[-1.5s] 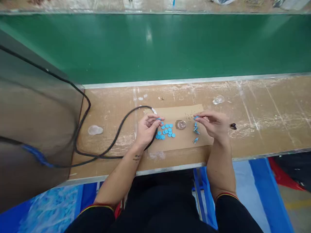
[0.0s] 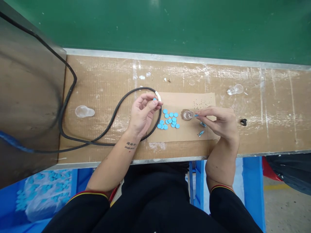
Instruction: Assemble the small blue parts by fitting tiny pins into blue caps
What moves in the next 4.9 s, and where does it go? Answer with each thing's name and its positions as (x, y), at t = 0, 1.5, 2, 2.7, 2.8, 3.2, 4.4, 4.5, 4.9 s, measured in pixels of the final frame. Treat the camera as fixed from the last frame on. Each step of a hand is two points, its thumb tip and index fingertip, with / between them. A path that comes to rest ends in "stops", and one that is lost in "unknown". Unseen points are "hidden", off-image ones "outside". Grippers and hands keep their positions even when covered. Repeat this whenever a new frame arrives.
round blue cap: (155, 100) (157, 101) (157, 101) (157, 102) (157, 101) (157, 102) (164, 106) (164, 105) (166, 109)
small blue part with pin: (196, 116) (196, 116) (203, 113) (197, 117) (197, 117) (197, 116) (213, 107) (216, 108) (268, 103)
left hand: (160, 101)/(153, 99) (163, 103)/(154, 101) (162, 102)/(154, 100) (163, 104)/(156, 101) (163, 104)/(155, 101) (163, 104)/(156, 101) (168, 106)/(161, 101) (168, 105)/(160, 100) (169, 109)/(158, 103)
right hand: (198, 116)/(195, 118) (197, 117)/(196, 118) (203, 114)/(203, 114) (195, 118)/(198, 119) (195, 118)/(198, 120) (195, 117)/(197, 118) (213, 110)/(211, 109) (215, 109)/(214, 109) (277, 109)/(260, 103)

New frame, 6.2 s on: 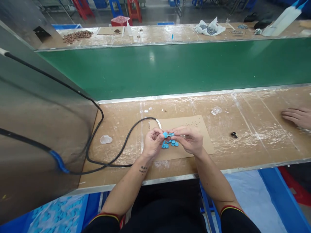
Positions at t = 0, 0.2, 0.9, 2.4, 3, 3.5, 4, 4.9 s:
round blue cap: (165, 135) (166, 135) (163, 132) (171, 137) (165, 136) (167, 142) (179, 159) hidden
small blue part with pin: (171, 135) (171, 135) (163, 134) (171, 143) (165, 142) (167, 145) (177, 164) hidden
left hand: (163, 135)/(161, 136) (164, 135)/(163, 136) (164, 133)/(159, 133) (168, 138)/(171, 138) (167, 138)/(166, 138) unknown
right hand: (171, 138)/(172, 136) (170, 138)/(171, 137) (163, 134)/(162, 137) (172, 138)/(176, 128) (162, 137)/(164, 134) (166, 145)/(169, 139) (181, 161)/(181, 160) (222, 159)/(221, 163)

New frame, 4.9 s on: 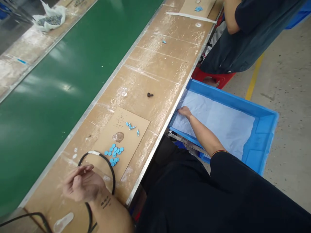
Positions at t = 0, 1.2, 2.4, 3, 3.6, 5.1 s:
small blue part with pin: hidden hidden (105, 130) (113, 134) stops
left hand: (82, 174)/(81, 177) (83, 174)/(81, 176) (109, 155)/(112, 148) (109, 155)/(110, 149) (100, 157)/(104, 154) (93, 160)/(100, 156)
right hand: (175, 110)/(178, 112) (176, 109)/(178, 112) (107, 131)/(105, 133) (113, 135)/(113, 136) (115, 133)/(113, 136) (115, 135)/(114, 135)

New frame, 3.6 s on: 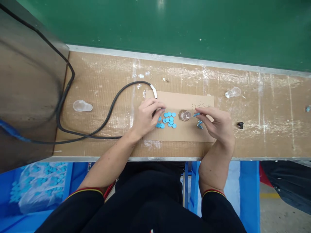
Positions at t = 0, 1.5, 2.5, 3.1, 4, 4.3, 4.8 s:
small blue part with pin: (197, 115) (195, 115) (193, 116) (192, 116) (211, 102) (211, 100) (226, 103)
right hand: (197, 115)/(192, 113) (196, 116)/(196, 115) (193, 116)/(192, 117) (193, 116)/(191, 117) (211, 103)/(212, 101) (210, 101)/(211, 99) (223, 106)/(229, 106)

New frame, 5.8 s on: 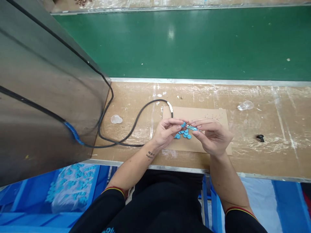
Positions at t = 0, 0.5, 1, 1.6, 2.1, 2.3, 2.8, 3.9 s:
round blue cap: (184, 125) (183, 125) (184, 125) (184, 123) (180, 125) (181, 126) (188, 131) (169, 128)
small blue part with pin: (193, 128) (189, 129) (189, 128) (188, 127) (182, 129) (182, 132) (187, 137) (170, 135)
left hand: (182, 128)/(181, 125) (183, 129)/(181, 120) (184, 130)/(182, 122) (185, 131)/(181, 120) (181, 127)/(178, 121) (180, 130)/(177, 122) (185, 134)/(185, 127) (170, 129)/(169, 125)
right hand: (190, 132)/(195, 131) (187, 132)/(191, 133) (187, 132)/(190, 134) (188, 129)/(188, 134) (185, 132)/(180, 137) (186, 131)/(193, 123) (189, 132)/(202, 121) (173, 131)/(177, 118)

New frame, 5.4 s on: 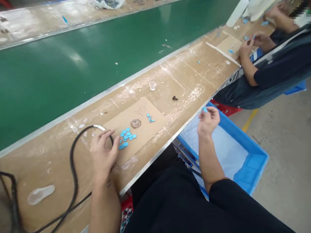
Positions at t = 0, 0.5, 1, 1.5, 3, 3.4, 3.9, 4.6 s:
left hand: (116, 137)/(113, 133) (118, 137)/(119, 135) (113, 137)/(111, 137) (112, 138)/(106, 136) (114, 142)/(118, 141) stops
right hand: (202, 108)/(204, 110) (189, 118)/(189, 120) (183, 119)/(184, 121) (183, 119)/(184, 121) (198, 113)/(196, 115) (185, 121)/(186, 121) stops

